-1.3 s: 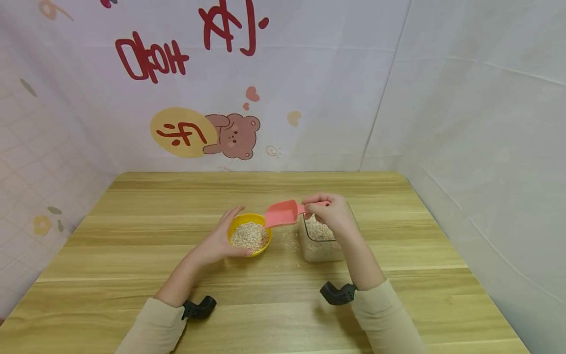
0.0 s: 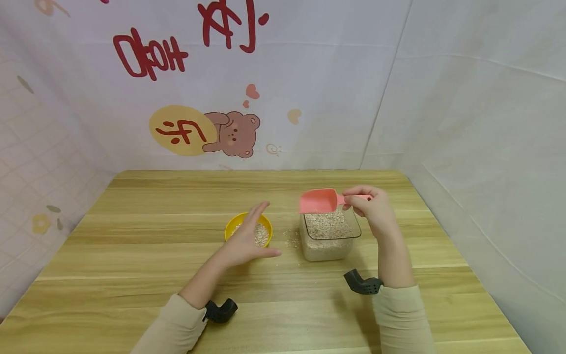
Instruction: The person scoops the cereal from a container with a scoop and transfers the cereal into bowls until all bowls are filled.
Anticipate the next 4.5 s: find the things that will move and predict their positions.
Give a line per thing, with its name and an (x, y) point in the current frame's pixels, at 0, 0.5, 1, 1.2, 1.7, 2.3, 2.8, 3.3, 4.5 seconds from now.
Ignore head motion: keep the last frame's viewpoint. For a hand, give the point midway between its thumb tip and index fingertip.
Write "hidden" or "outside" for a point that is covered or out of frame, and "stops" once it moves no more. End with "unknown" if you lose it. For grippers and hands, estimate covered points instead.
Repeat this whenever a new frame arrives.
pink plastic scoop: (325, 201) (334, 204) (338, 210) (338, 212) (339, 214) (333, 217) (328, 219) (326, 219) (324, 212)
left hand: (276, 226) (293, 225) (306, 225) (309, 225) (313, 220) stops
right hand: (346, 197) (354, 201) (357, 206) (357, 207) (354, 209) (342, 211) (335, 211) (334, 211) (340, 207)

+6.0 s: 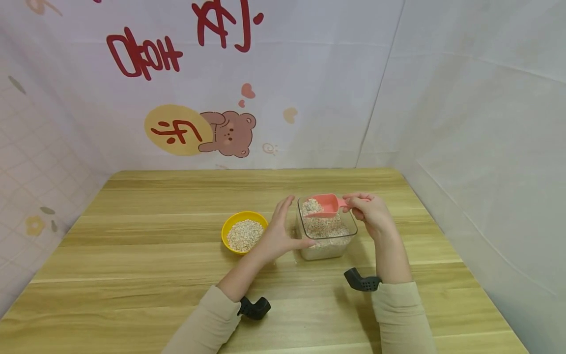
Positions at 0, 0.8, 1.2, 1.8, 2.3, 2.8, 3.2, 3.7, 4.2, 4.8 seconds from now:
pink plastic scoop: (326, 206) (315, 203) (305, 206) (289, 209) (277, 211) (269, 213) stops
left hand: (306, 217) (283, 219) (267, 221) (244, 224) (241, 230) stops
right hand: (345, 200) (335, 198) (323, 201) (307, 203) (295, 205) (281, 205) (275, 205) stops

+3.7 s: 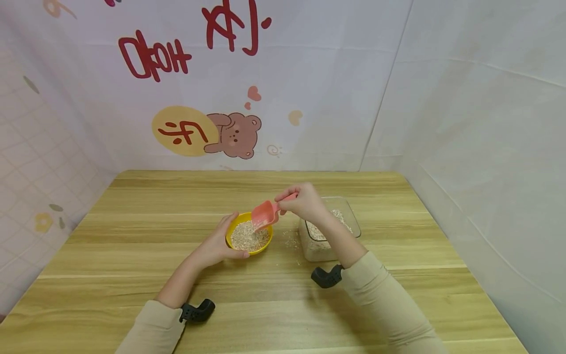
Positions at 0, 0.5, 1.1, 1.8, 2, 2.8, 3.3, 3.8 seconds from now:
pink plastic scoop: (269, 213) (271, 211) (271, 214) (276, 213) (278, 212) (310, 206) (331, 206) (341, 209)
left hand: (244, 234) (244, 233) (244, 233) (246, 230) (247, 227) (265, 223) (283, 223) (297, 224)
right hand: (277, 205) (282, 205) (280, 208) (289, 208) (294, 207) (329, 204) (351, 205) (360, 206)

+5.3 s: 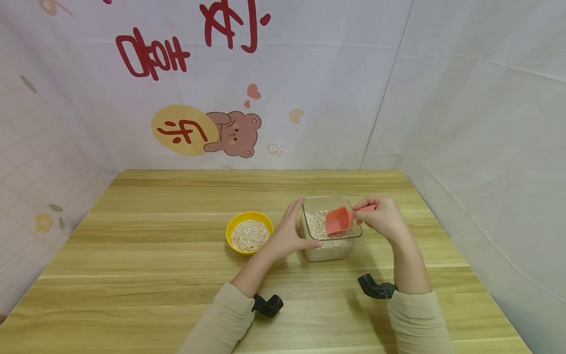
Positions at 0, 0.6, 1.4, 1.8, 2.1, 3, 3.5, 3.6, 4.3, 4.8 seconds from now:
pink plastic scoop: (342, 219) (340, 220) (329, 223) (324, 222) (323, 220) (326, 216) (328, 213) (328, 213) (334, 208) (334, 206)
right hand: (355, 214) (351, 216) (335, 220) (333, 216) (334, 214) (341, 209) (344, 207) (345, 207) (350, 204) (352, 202)

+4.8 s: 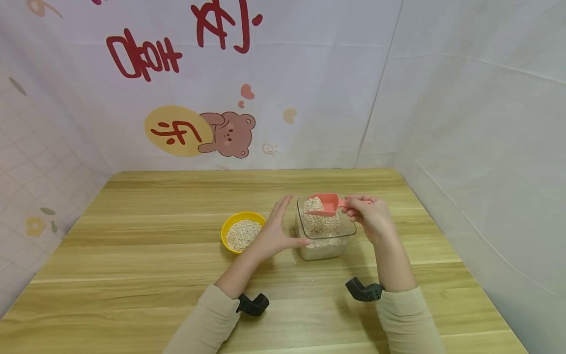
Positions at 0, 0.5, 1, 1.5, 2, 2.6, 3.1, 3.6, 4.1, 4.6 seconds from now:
pink plastic scoop: (328, 205) (325, 203) (317, 204) (303, 207) (289, 210) (277, 211) (268, 213) (263, 214) (266, 211) (267, 210)
left hand: (302, 217) (296, 217) (277, 218) (255, 222) (243, 227) (237, 233) stops
right hand: (346, 200) (344, 200) (335, 202) (322, 205) (307, 208) (294, 207) (282, 206) (273, 208) stops

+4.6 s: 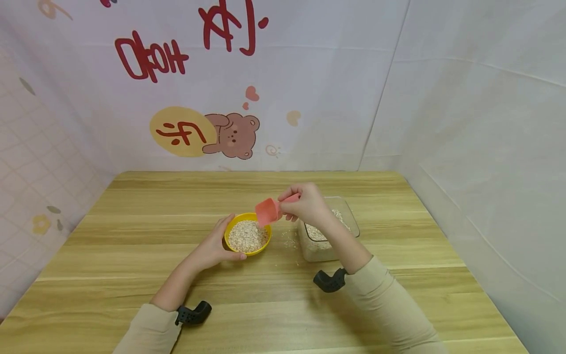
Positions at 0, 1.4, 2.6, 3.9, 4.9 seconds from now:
pink plastic scoop: (272, 211) (278, 218) (311, 205) (340, 208) (340, 214)
right hand: (281, 207) (294, 215) (330, 202) (358, 203) (352, 210)

